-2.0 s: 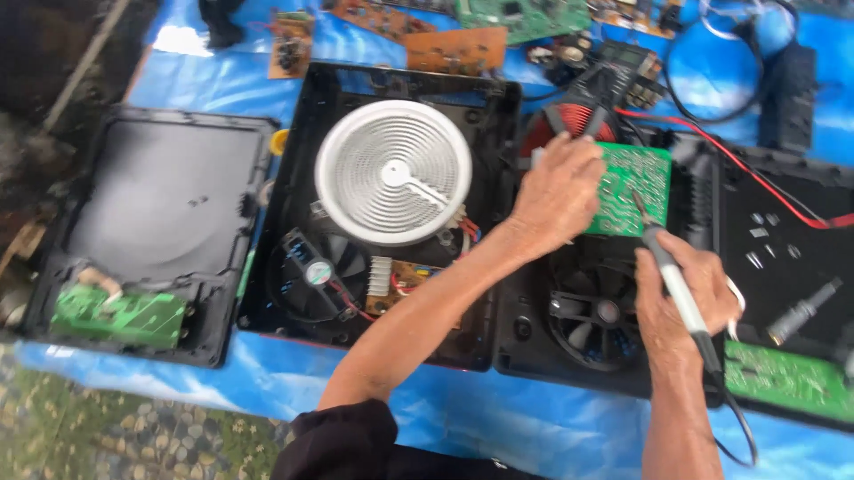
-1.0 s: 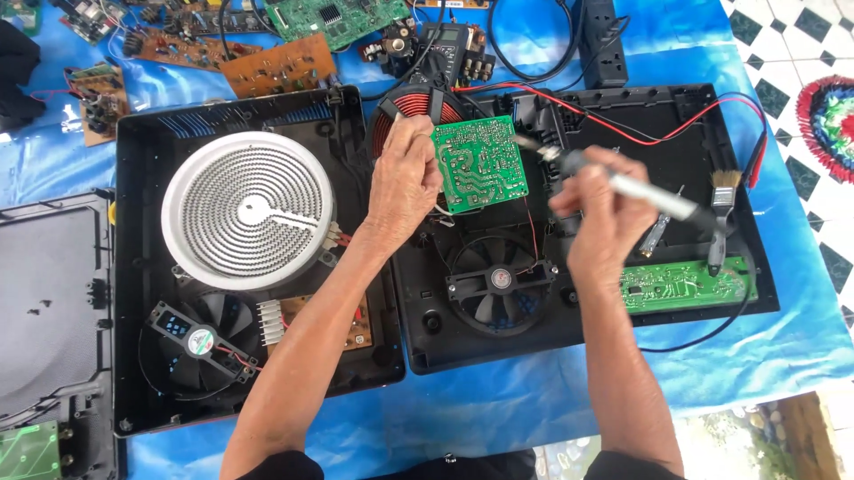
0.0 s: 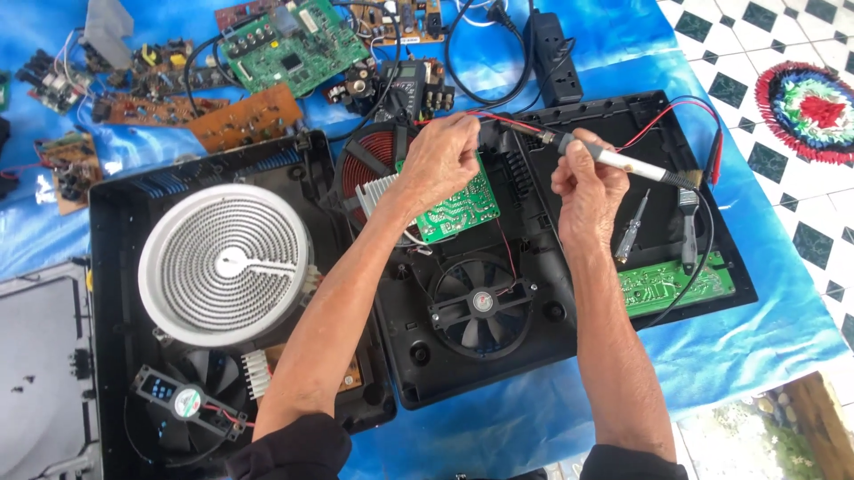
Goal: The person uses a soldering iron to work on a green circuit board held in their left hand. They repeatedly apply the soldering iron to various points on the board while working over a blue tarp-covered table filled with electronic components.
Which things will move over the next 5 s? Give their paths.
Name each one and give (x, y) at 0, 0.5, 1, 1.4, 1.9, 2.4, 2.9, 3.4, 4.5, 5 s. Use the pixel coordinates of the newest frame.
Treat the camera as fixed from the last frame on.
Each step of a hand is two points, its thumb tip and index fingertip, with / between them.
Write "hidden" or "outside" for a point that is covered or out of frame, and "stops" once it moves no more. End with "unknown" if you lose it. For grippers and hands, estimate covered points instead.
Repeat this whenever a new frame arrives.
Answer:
white and grey soldering iron: (603, 156) (603, 169) (599, 174) (597, 174) (592, 173) (591, 174) stops
left hand: (464, 157)/(459, 155) (469, 169)/(464, 170) (466, 176)/(461, 173) stops
right hand: (577, 141)/(574, 135) (576, 152)/(567, 162) (567, 164)/(561, 174) (563, 166)/(559, 175) (560, 168)/(556, 175) (559, 168)/(555, 176) stops

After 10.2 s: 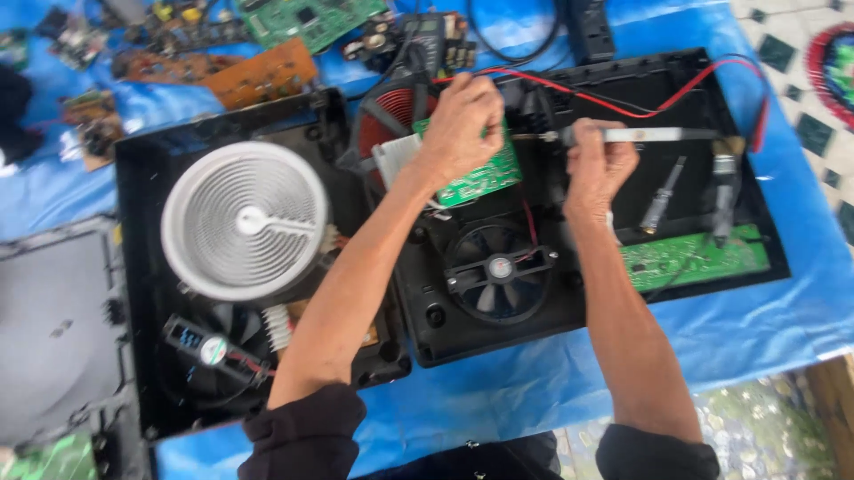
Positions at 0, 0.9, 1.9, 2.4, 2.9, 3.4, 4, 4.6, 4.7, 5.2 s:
square green circuit board with heatsink: (468, 160) (446, 159) (464, 153) (476, 155) stops
left hand: (483, 124)/(486, 126) (447, 153)/(439, 155) (440, 138)/(446, 145) (485, 120)/(475, 128) (500, 117)/(486, 128) (497, 120)/(484, 132) (499, 127)/(483, 137) (500, 123)/(487, 132) stops
right hand: (585, 126)/(581, 128) (591, 109)/(593, 127) (599, 112)/(596, 117) (577, 118)/(593, 109) (580, 119)/(591, 117) (581, 121)/(592, 120) (575, 126)/(587, 122) stops

